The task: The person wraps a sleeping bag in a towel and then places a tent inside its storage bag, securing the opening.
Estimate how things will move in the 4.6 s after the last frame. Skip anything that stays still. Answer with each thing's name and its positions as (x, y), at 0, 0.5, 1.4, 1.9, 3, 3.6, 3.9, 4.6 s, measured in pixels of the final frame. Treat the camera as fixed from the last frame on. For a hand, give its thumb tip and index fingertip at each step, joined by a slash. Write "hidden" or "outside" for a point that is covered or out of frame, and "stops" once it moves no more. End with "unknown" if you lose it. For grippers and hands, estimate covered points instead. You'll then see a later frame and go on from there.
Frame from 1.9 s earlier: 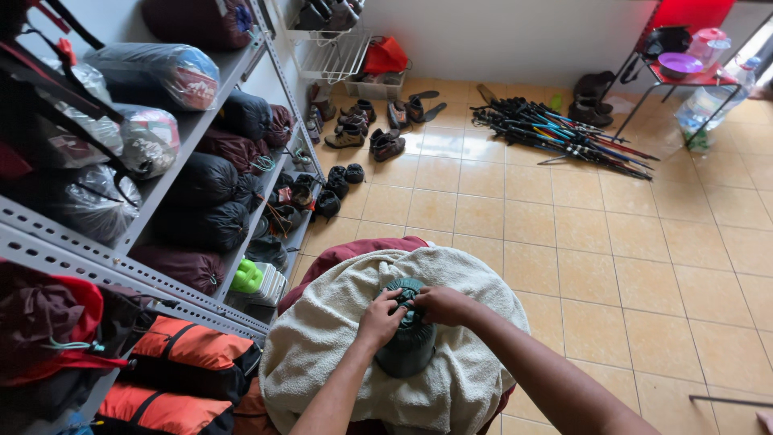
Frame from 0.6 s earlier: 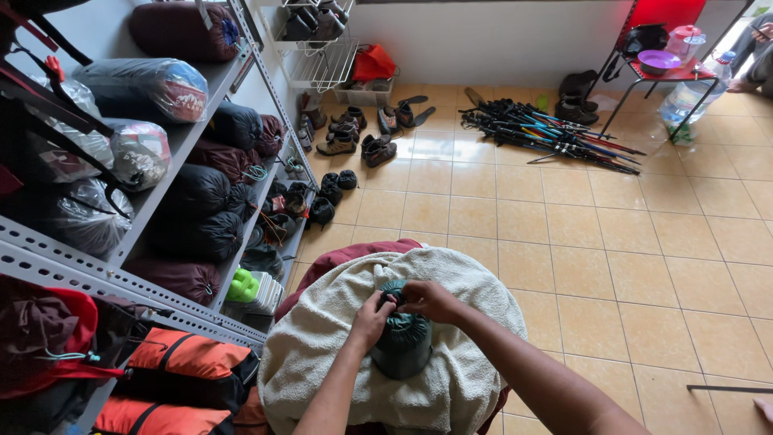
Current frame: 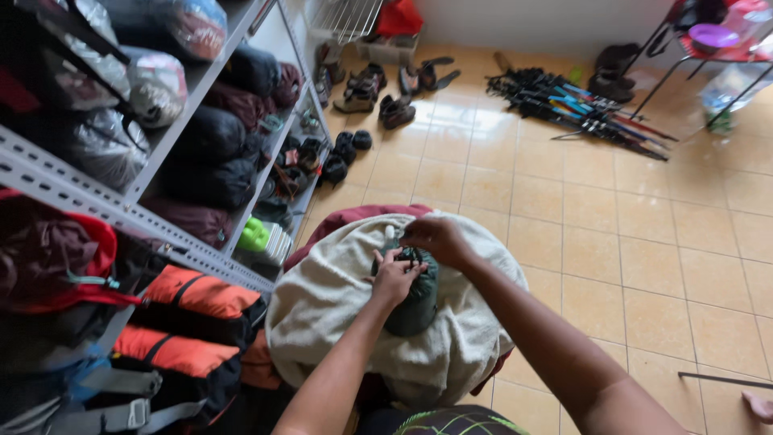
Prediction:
dark green drawstring stuff sack: (411, 297) (407, 294) (401, 296) (398, 309) (401, 308) (397, 310) (399, 309) (400, 316)
left hand: (421, 264)/(421, 268) (421, 281)/(414, 269) (390, 274)/(386, 259) (371, 280)/(383, 269) (373, 295)/(379, 253) (372, 301)/(379, 245) (369, 292)/(389, 269) (386, 301)/(394, 266)
right hand: (404, 243)/(403, 230) (425, 204)/(429, 200) (415, 296)/(412, 285) (422, 314)/(429, 310) (424, 299)/(446, 289) (396, 319)/(413, 254) (412, 310)/(416, 265) (404, 317)/(417, 264)

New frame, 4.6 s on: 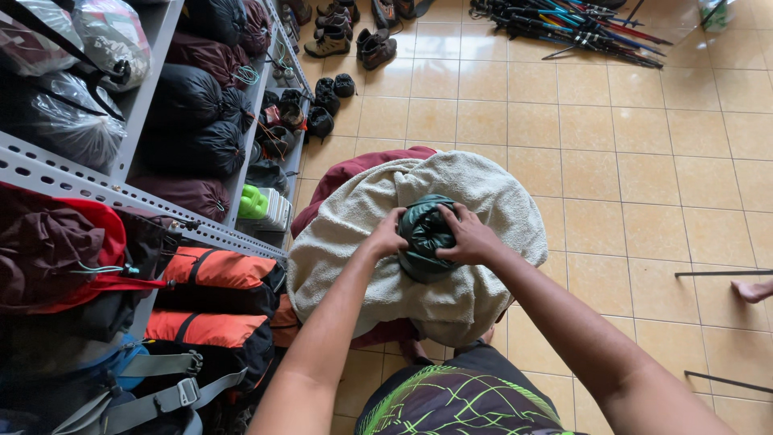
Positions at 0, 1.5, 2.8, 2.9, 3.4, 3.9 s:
rolled green tent fabric: (426, 230) (421, 241) (440, 238) (436, 233) (420, 231) (428, 225)
left hand: (408, 245)/(411, 209) (398, 220)/(413, 212) (444, 258)/(436, 218) (442, 255)/(433, 214) (396, 245)/(395, 219) (422, 264)/(402, 234)
right hand: (435, 257)/(438, 203) (425, 280)/(409, 229) (463, 242)/(461, 236) (459, 239)/(458, 231) (421, 267)/(422, 209) (418, 263)/(412, 214)

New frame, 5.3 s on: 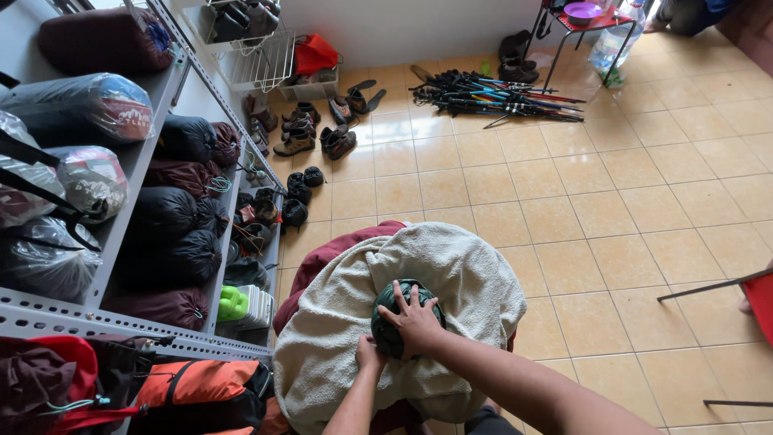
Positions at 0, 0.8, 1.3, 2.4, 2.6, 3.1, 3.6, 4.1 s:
dark green drawstring stuff sack: (399, 335) (403, 337) (394, 341) (404, 349) (403, 347) (402, 338) (401, 304) (383, 291)
rolled green tent fabric: (403, 308) (408, 312) (398, 321) (406, 329) (409, 327) (409, 314) (392, 274) (378, 261)
left hand: (389, 344)/(376, 337) (383, 300)/(383, 298) (379, 304)/(378, 305) (391, 308)/(400, 303) (393, 308)/(400, 304) (374, 339)/(374, 323) (403, 325)/(390, 324) (385, 297)/(375, 298)
right hand: (403, 361)/(378, 306) (418, 357)/(385, 310) (407, 364)/(378, 323) (410, 372)/(381, 337) (408, 369)/(384, 332) (409, 351)/(382, 312) (394, 300)/(387, 260) (380, 282)/(386, 244)

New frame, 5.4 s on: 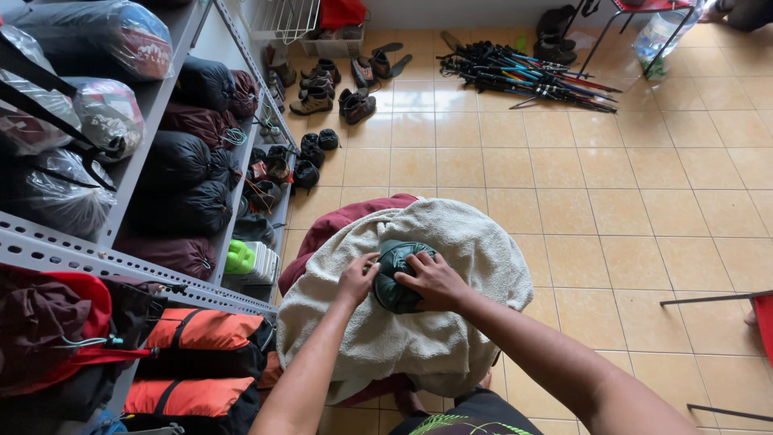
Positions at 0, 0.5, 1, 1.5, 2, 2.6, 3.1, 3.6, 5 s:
dark green drawstring stuff sack: (399, 283) (408, 277) (421, 279) (416, 281) (420, 285) (411, 287) (394, 277) (383, 272) (411, 279)
rolled green tent fabric: (403, 266) (399, 316) (406, 319) (411, 317) (438, 315) (439, 323) (424, 319) (433, 317) (444, 321)
left hand: (380, 265)/(381, 255) (376, 276)/(373, 276) (411, 260)/(417, 254) (398, 258)/(395, 256) (405, 260)/(405, 260) (399, 267)/(396, 266) (367, 259)/(365, 259) (413, 286)/(410, 283) (405, 273)/(391, 267)
right hand: (418, 305)/(395, 276) (410, 311)/(390, 305) (418, 312)/(398, 312) (427, 321)/(394, 283) (413, 293)/(421, 257) (423, 301)/(416, 275) (423, 306)/(401, 286) (422, 278)/(429, 284) (422, 281)/(430, 253)

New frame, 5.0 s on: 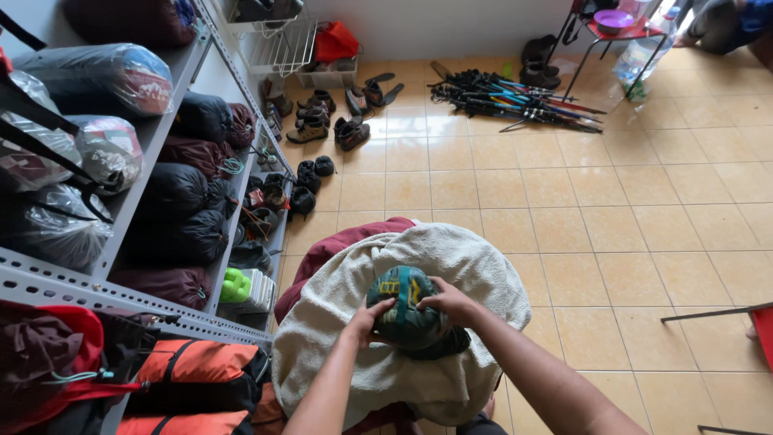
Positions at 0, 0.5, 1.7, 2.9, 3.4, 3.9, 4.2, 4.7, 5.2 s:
dark green drawstring stuff sack: (405, 302) (412, 300) (424, 294) (420, 284) (410, 279) (411, 265) (398, 260) (376, 262) (347, 257)
rolled green tent fabric: (440, 344) (435, 344) (439, 341) (436, 335) (433, 332) (430, 327) stops
left hand: (399, 297)/(384, 290) (390, 296)/(383, 282) (398, 275)/(404, 259) (411, 270)/(402, 252) (416, 284)/(397, 270) (390, 272)/(381, 263) (376, 263)/(373, 255) (362, 280)/(363, 280) (315, 261)/(313, 256)
right hand: (415, 305)/(422, 276) (428, 303)/(431, 281) (419, 301)/(427, 282) (419, 294)/(428, 266) (420, 289)/(418, 278) (423, 312)/(437, 249) (418, 311)/(431, 251) (418, 329)/(427, 270) (419, 323)/(416, 271)

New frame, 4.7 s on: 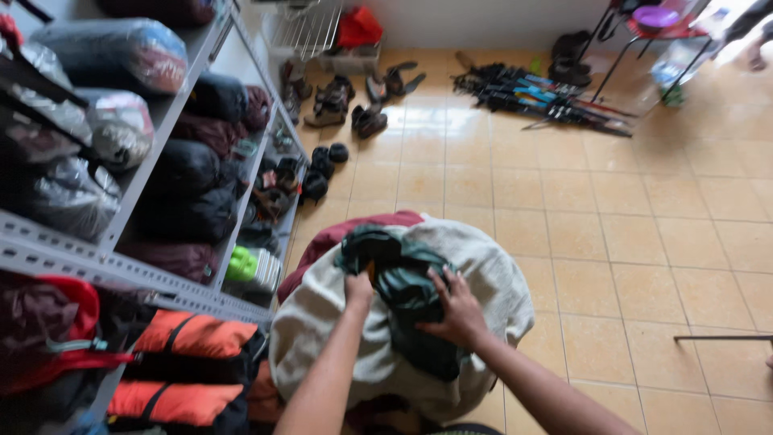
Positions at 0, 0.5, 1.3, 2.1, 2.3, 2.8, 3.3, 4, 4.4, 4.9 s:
dark green drawstring stuff sack: (380, 257) (351, 250) (367, 295) (356, 298) (340, 296) (320, 289) (312, 301) (307, 311) (311, 311) (332, 305)
rolled green tent fabric: (424, 324) (426, 326) (423, 320) (420, 317) (413, 318) (400, 319) (396, 321) (392, 313) (388, 320) (387, 329)
left hand: (365, 274)/(366, 274) (318, 252)/(317, 246) (386, 299)/(387, 285) (357, 292)/(354, 296) (333, 287)/(333, 284) (312, 292)/(311, 281) (301, 300)/(299, 288) (295, 310)/(294, 293) (305, 308)/(303, 289) (329, 303)/(330, 282)
right hand: (416, 329)/(429, 271) (417, 323)/(418, 271) (422, 329)/(415, 283) (394, 313)/(385, 278) (378, 316)/(371, 276) (355, 306)/(360, 272) (353, 319)/(347, 279) (365, 341)/(342, 317) (353, 307)/(350, 292) (354, 287)/(347, 272)

